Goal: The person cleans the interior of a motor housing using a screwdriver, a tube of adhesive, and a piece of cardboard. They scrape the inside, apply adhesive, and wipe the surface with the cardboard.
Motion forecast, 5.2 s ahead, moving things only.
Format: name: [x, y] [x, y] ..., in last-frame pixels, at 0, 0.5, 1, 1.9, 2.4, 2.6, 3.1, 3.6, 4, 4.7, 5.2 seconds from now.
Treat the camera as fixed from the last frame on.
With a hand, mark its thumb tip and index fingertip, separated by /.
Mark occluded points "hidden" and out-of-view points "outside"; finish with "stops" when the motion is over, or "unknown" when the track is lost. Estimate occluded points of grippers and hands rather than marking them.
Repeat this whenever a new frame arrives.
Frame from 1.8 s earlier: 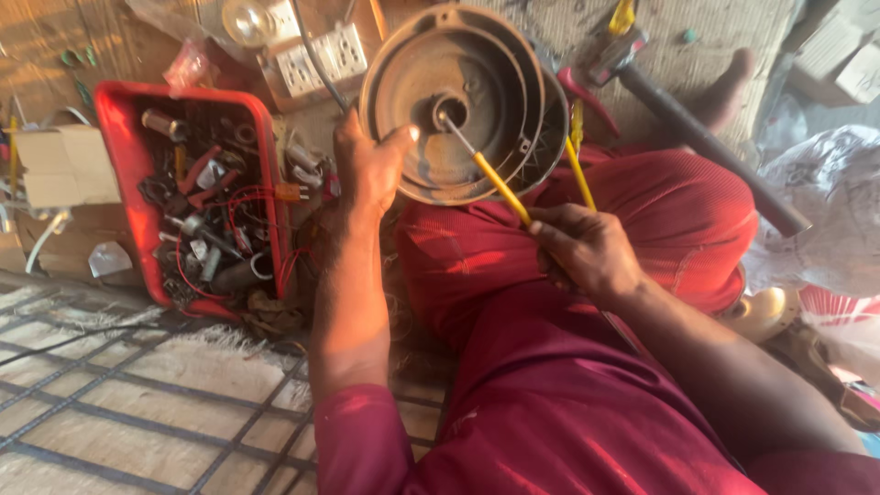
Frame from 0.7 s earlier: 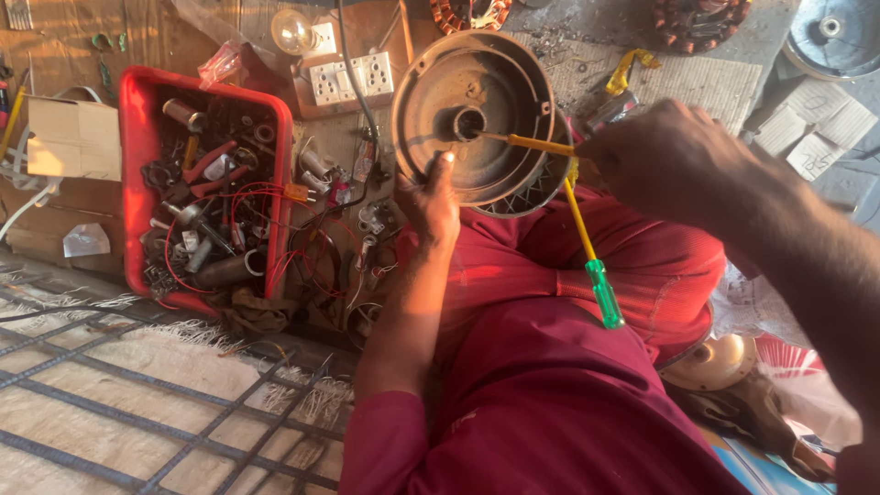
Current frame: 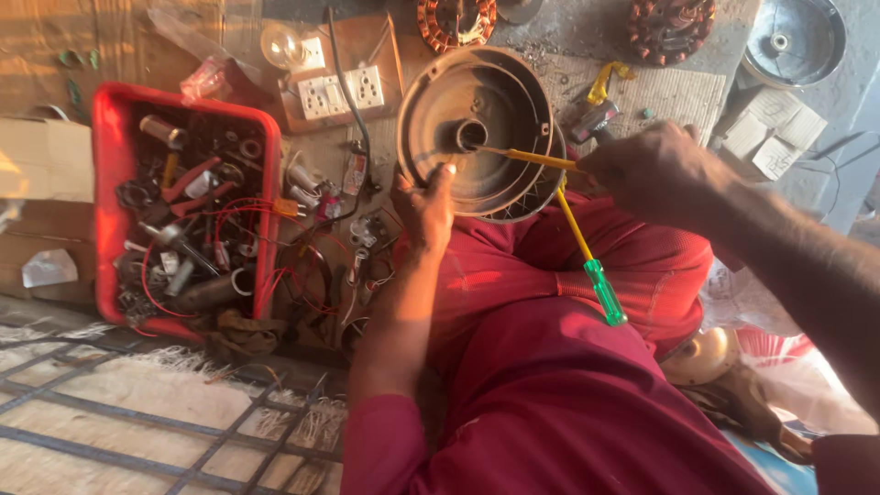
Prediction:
round metal motor housing cover: [474, 131] [481, 125] [500, 133] [485, 136] [501, 140] [500, 131] [492, 120] [495, 132] [498, 116] [491, 131] [501, 126]
long yellow-sleeved screwdriver rod: [567, 165] [568, 177] [594, 165] [562, 200] [594, 173] [577, 193] [540, 202] [589, 145] [568, 189] [578, 179] [564, 206]
left hand: [449, 163]/[432, 155] [454, 157]/[423, 145] [462, 159]/[422, 149] [479, 183]/[464, 186] [469, 132]/[429, 131] [466, 133]/[428, 139] [467, 145]/[460, 153] [455, 112]/[439, 91] [452, 132]/[432, 118] [468, 172]/[403, 165] [459, 152]/[411, 123]
right hand: [619, 180]/[597, 177] [593, 196]/[583, 183] [626, 179]/[610, 171] [571, 213]/[566, 198] [611, 182]/[603, 174] [590, 210]/[587, 196] [554, 219]/[549, 216] [622, 159]/[606, 148] [574, 200]/[570, 187] [593, 198]/[585, 185] [573, 216]/[573, 208]

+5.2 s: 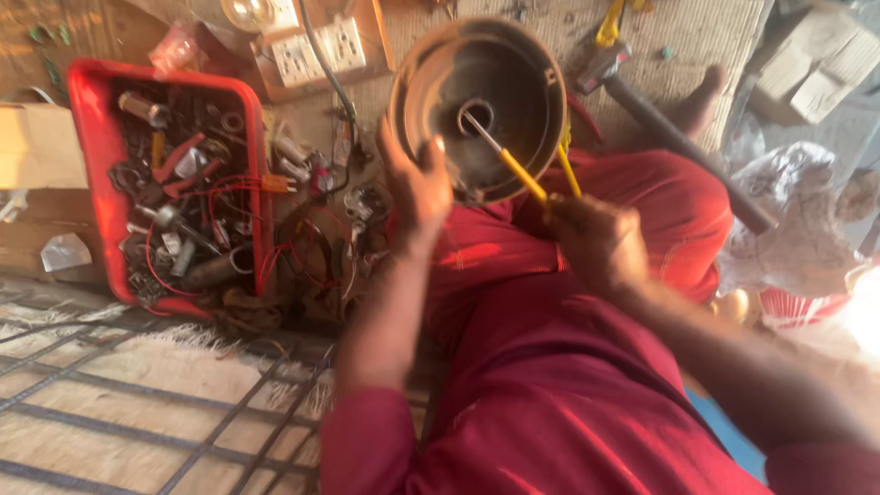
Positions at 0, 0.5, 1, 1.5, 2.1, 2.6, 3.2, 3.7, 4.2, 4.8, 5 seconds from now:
round metal motor housing cover: [477, 111] [462, 124] [478, 116] [468, 119] [475, 126] [464, 129] [455, 120] [453, 118] [455, 127] stops
long yellow-sleeved screwdriver rod: [542, 197] [550, 172] [552, 196] [556, 184] [536, 130] [585, 177] [561, 164] [563, 158] [559, 157] [640, 86] [630, 107]
left hand: [434, 141]/[382, 114] [439, 183]/[378, 173] [436, 139]/[391, 121] [461, 176]/[423, 171] [422, 133]/[414, 94] [412, 126]/[411, 92] [402, 141]/[400, 99] [400, 137]/[399, 103] [401, 139]/[396, 109] [406, 137]/[393, 120] [404, 141]/[390, 123]
right hand: [551, 206]/[552, 197] [562, 199]/[557, 183] [557, 216]/[558, 203] [558, 206]/[553, 193] [546, 135]/[566, 147] [597, 192]/[596, 185] [568, 186]/[564, 186] [580, 174]/[579, 168] [578, 175]/[584, 173] [646, 121]/[639, 120] [648, 115]/[642, 108]

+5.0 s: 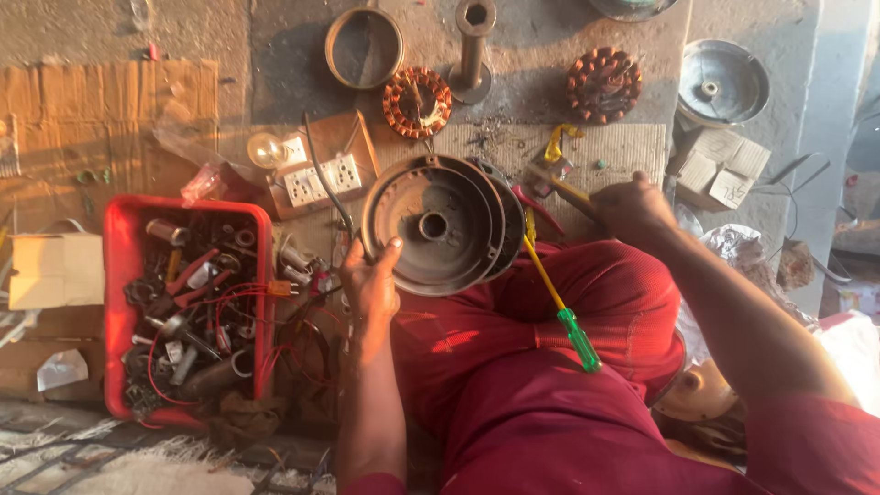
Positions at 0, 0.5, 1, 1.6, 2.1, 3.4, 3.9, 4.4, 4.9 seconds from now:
round metal motor housing cover: [433, 226] [439, 220] outside outside outside [463, 259] [446, 272] stops
left hand: [395, 240]/[383, 226] [403, 239]/[394, 224] [484, 167]/[422, 126] [491, 203]/[428, 164] [490, 204]/[428, 167] [402, 280]/[397, 246] [411, 321]/[400, 287] [450, 308]/[425, 283] [327, 318]/[337, 310]
right hand: [598, 210]/[592, 205] [572, 221]/[576, 195] [627, 43]/outside outside outside [655, 259]/[656, 250] [757, 305]/[762, 297] [696, 266]/[678, 232] [625, 246]/[630, 248]

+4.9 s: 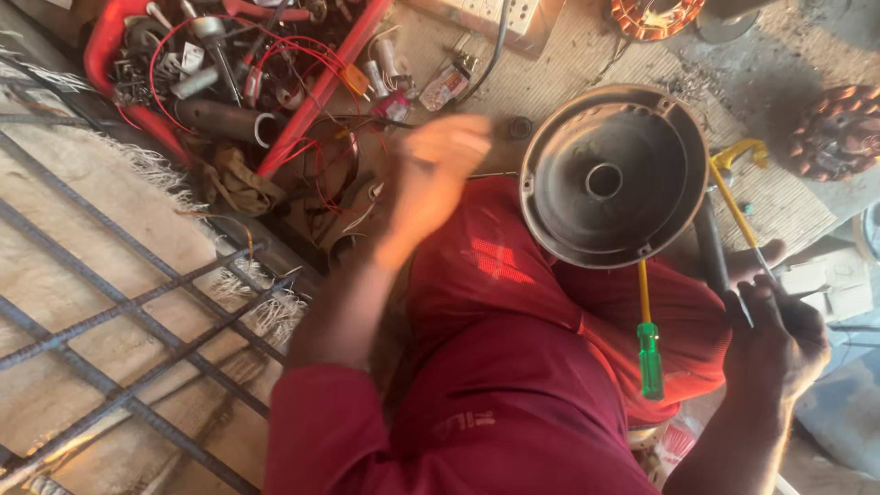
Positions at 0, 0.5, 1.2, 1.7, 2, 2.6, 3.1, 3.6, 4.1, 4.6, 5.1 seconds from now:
small yellow screwdriver: hidden hidden hidden hidden hidden [854, 230] [717, 241] [681, 247] [658, 261] [703, 231] [742, 205]
yellow and blue adhesive packet: [444, 88] [444, 88] [450, 99] [389, 124] [426, 149] [527, 131] [590, 207] [581, 228] [575, 225] [643, 111] [647, 211]
left hand: [467, 149]/[477, 148] [394, 138]/[390, 150] [445, 115]/[443, 108] [378, 145]/[370, 119] [417, 160]/[410, 147] [498, 146]/[498, 115] [582, 171]/[607, 149] [597, 177]/[617, 173] [612, 184]/[617, 157] [665, 33]/[656, 25] [688, 160]/[684, 142]
right hand: [765, 292]/[770, 297] [751, 301]/[750, 298] [739, 300]/[744, 293] [717, 256]/[715, 252] [656, 213]/[658, 226] [829, 251]/[837, 245] [716, 281]/[722, 238] [680, 273]/[689, 237] [650, 281]/[653, 257] [677, 257]/[673, 249] [695, 196]/[677, 202]

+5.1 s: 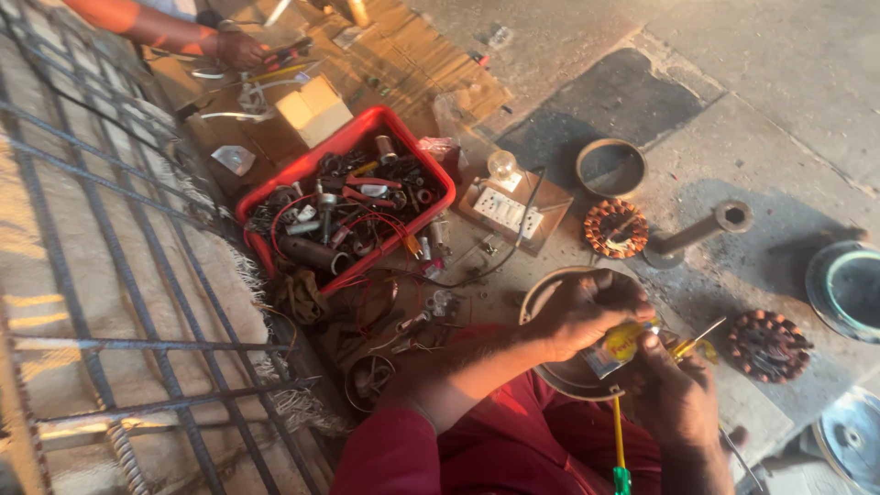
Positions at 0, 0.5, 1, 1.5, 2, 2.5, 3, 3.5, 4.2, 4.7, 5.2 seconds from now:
small yellow screwdriver: [683, 348] [693, 364] [684, 377] [694, 384] [702, 381] [724, 393] [702, 403] [695, 408] [739, 430] [753, 427] hidden
yellow and blue adhesive packet: [619, 345] [611, 360] [603, 379] [604, 386] [623, 372] [630, 371] [633, 374] [634, 382] [600, 330] [730, 333] [730, 333]
small white adhesive tube: hidden hidden hidden hidden hidden hidden hidden hidden [673, 396] [653, 369] [634, 344]
left hand: [643, 311]/[639, 300] [638, 322]/[635, 315] [643, 342]/[641, 332] [646, 367]/[652, 359] [643, 344]/[650, 343] [634, 354]/[647, 349] [642, 365]/[649, 358] [652, 368]/[664, 358] [664, 336]/[667, 325] [671, 410]/[691, 403] [617, 353]/[622, 354]
right hand: [653, 341]/[642, 345] [658, 354]/[648, 355] [650, 370]/[640, 373] [654, 376]/[647, 374] [665, 372]/[663, 366] [676, 379]/[685, 378] [664, 394]/[669, 374] [659, 405]/[665, 375] [693, 417]/[696, 417] [706, 424]/[719, 417] [658, 385]/[658, 386]

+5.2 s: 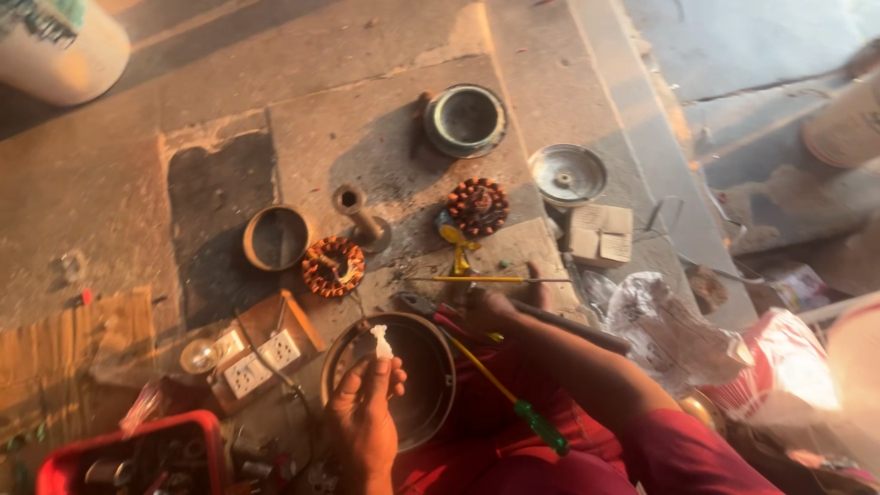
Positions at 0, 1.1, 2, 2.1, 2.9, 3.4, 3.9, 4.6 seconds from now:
small white adhesive tube: [381, 342] [414, 343] [443, 276] [443, 278] [457, 282] [445, 273] [443, 269] [437, 262]
left hand: [380, 365]/[386, 356] [399, 348]/[398, 350] [429, 257]/[419, 264] [429, 257]/[422, 265] [440, 268]/[427, 267] [435, 259]/[426, 263] [432, 259]/[425, 257] [375, 267]/[377, 272]
right hand: [446, 312]/[449, 310] [426, 339]/[418, 340] [444, 285]/[434, 274] [445, 283]/[437, 272] [454, 285]/[443, 279] [447, 275]/[433, 271] [445, 272]/[430, 267] [435, 273]/[434, 274]

